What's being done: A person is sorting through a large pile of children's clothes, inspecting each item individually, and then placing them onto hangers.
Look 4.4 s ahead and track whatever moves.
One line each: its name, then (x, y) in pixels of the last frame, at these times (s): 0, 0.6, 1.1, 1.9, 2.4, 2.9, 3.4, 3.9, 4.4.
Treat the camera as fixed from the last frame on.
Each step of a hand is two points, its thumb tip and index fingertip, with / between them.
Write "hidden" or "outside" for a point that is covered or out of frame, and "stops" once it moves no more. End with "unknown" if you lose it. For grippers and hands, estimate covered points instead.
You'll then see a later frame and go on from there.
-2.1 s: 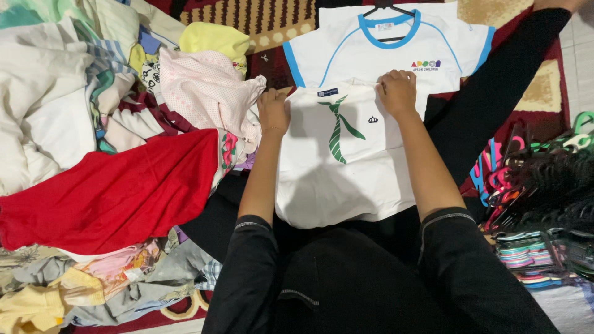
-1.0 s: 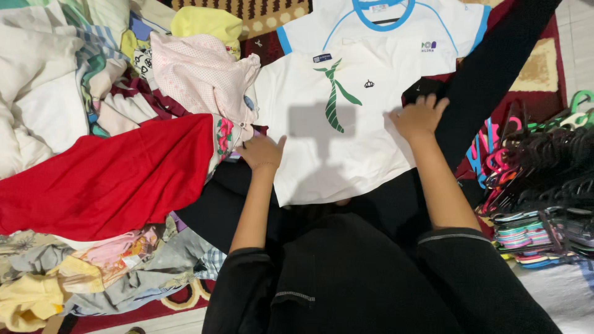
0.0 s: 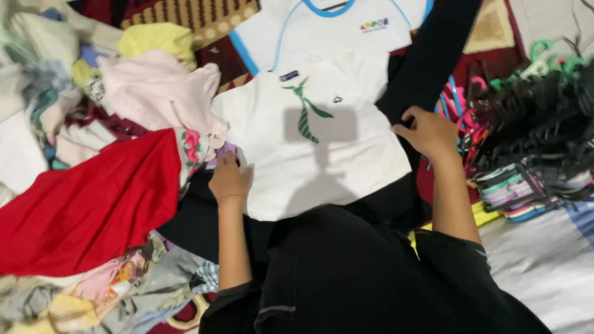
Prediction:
white T-shirt with green tie print: (314, 137) (303, 145) (300, 147) (301, 147) (318, 142) (309, 139) (306, 139) (310, 142) (301, 150)
black plastic hanger: hidden hidden (583, 124) outside (428, 41) (273, 53) (275, 55) (291, 50) (329, 44)
left hand: (249, 169)/(238, 160) (281, 90)/(269, 78) (262, 93)/(257, 91) (250, 96)/(252, 94) (261, 98)/(262, 91) (267, 117)/(270, 112) (267, 115)/(269, 116) (249, 124)/(248, 122) (250, 120)/(251, 118)
right hand: (397, 130)/(406, 124) outside (566, 126)/(584, 133) outside (473, 65)/(443, 58) (283, 23)/(274, 50) (285, 33)/(280, 58) (305, 26)/(298, 53) (343, 29)/(326, 55)

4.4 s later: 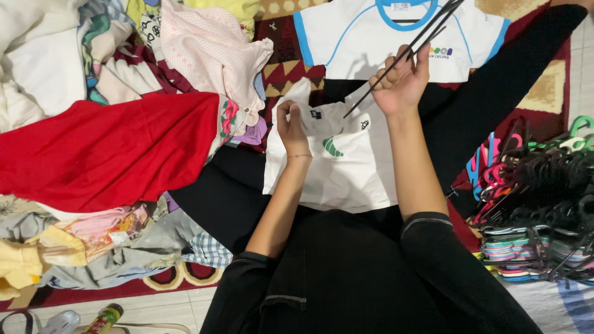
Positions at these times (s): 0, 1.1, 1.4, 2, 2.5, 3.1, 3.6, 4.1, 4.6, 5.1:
white T-shirt with green tie print: (336, 153) (373, 162) (372, 153) (377, 147) (376, 146) (343, 150) (324, 157) (330, 162) (328, 162) (339, 168)
black plastic hanger: (404, 58) (413, 81) (425, 85) (470, 136) (456, 115) (384, 122) (367, 138) (378, 138) (369, 144) (365, 147)
left hand: (292, 106)/(294, 104) (210, 88)/(214, 82) (306, 93)/(313, 88) (419, 128)/(416, 126) (377, 95)/(397, 83) (310, 125)/(321, 98) (292, 140)/(294, 95) (298, 140)/(304, 123) (319, 153)/(312, 141) (301, 157)/(301, 153)
right hand: (425, 47)/(396, 67) (439, 77)/(438, 87) (443, 89)/(437, 110) (492, 160)/(465, 152) (474, 134)/(466, 137) (406, 128)/(404, 119) (384, 139)/(386, 142) (407, 134)/(409, 131) (375, 142)/(378, 143) (383, 143)/(386, 144)

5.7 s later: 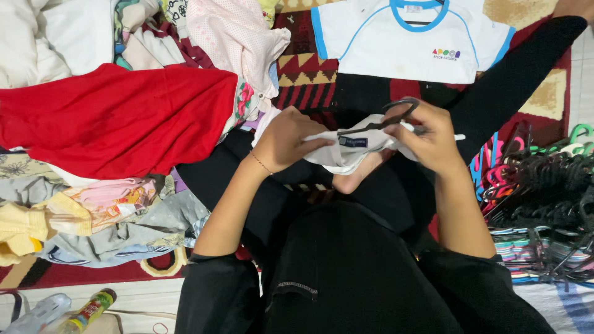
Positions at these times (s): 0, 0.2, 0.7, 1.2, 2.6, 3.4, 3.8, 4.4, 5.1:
white T-shirt with green tie print: (348, 150) (348, 138) (341, 128) (344, 124) (382, 85) (360, 80) (358, 88) stops
black plastic hanger: (376, 125) (358, 111) (360, 104) (378, 91) hidden (378, 9) (377, 7) stops
left hand: (331, 142)/(330, 140) (310, 131)/(303, 124) (306, 117)/(303, 111) (283, 114)/(261, 117) (326, 11)/outside (288, 110)/(280, 104) (288, 128)/(280, 102) (335, 123)/(319, 89) (333, 124)/(316, 87)
right hand: (380, 127)/(387, 117) (412, 126)/(415, 106) (418, 110)/(412, 108) (433, 105)/(430, 100) (491, 23)/(507, 7) (419, 110)/(427, 102) (414, 132)/(420, 117) (392, 106)/(402, 89) (391, 105)/(390, 109)

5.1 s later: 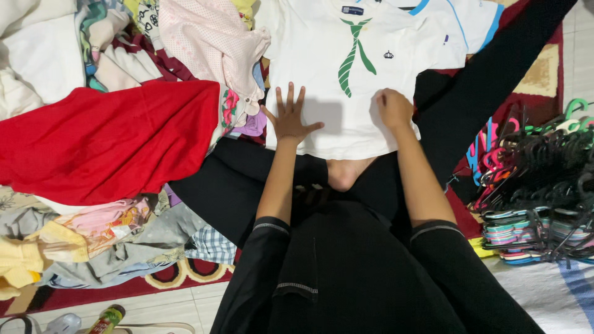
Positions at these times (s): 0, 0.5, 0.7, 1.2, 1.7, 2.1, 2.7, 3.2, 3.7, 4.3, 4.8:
left hand: (324, 122)/(303, 86) (325, 127)/(302, 89) (322, 124)/(302, 88) (319, 128)/(299, 89) (318, 140)/(299, 90) (296, 150)/(293, 97) (299, 124)/(294, 93) (287, 56)/(278, 48) (279, 31)/outside (298, 11)/outside (322, 4)/(319, 8)
right hand: (382, 97)/(382, 101) (497, 93)/(531, 76) (353, 92)/(343, 91) (354, 83)/(346, 83) (386, 68)/(387, 58) (347, 125)/(346, 132) (428, 62)/(426, 65) (461, 52)/(462, 52) (396, 16)/(394, 1) (400, 16)/(400, 2) (423, 35)/(431, 21)

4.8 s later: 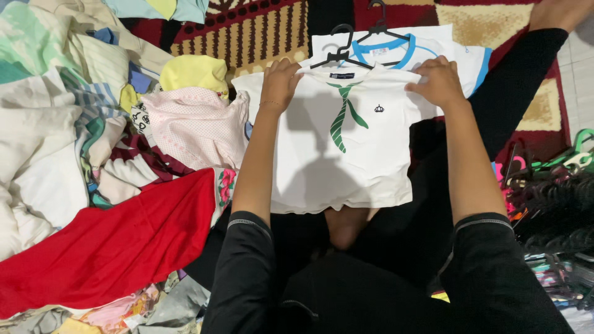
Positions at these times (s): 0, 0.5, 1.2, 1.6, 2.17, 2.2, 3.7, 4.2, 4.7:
white T-shirt with green tie print: (341, 136) (340, 135) (369, 108) (231, 52) (384, 113) (385, 112) (382, 78) stops
black plastic hanger: (340, 60) (343, 57) hidden hidden (391, 144) (391, 141) (378, 25) stops
left hand: (300, 73)/(299, 75) (302, 74)/(300, 75) (319, 30)/(305, 28) (367, 58)/(344, 43) (338, 155)/(335, 151) (339, 154)/(336, 149) (307, 110)/(300, 110) (309, 112)/(306, 116) (303, 115)/(304, 118)
right hand: (405, 88)/(412, 72) (447, 76)/(455, 58) (462, 39)/(482, 51) (544, 59)/(546, 57) (450, 152)/(458, 150) (452, 152)/(458, 151) (468, 85)/(470, 85) (466, 92)/(466, 83) (454, 96)/(457, 87)

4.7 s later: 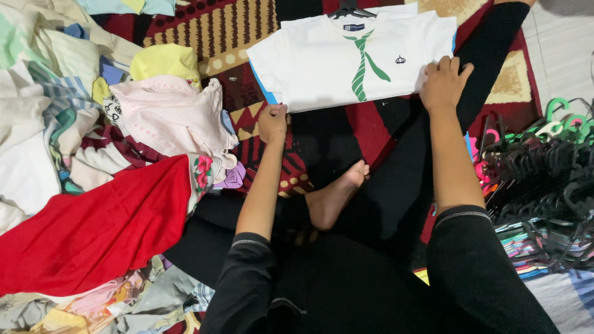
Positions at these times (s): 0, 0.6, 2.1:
left hand: (283, 106)/(284, 110) (275, 87)/(270, 93) (258, 78)/(255, 77)
right hand: (430, 79)/(433, 70) (396, 99)/(397, 87) (395, 99)/(399, 88)

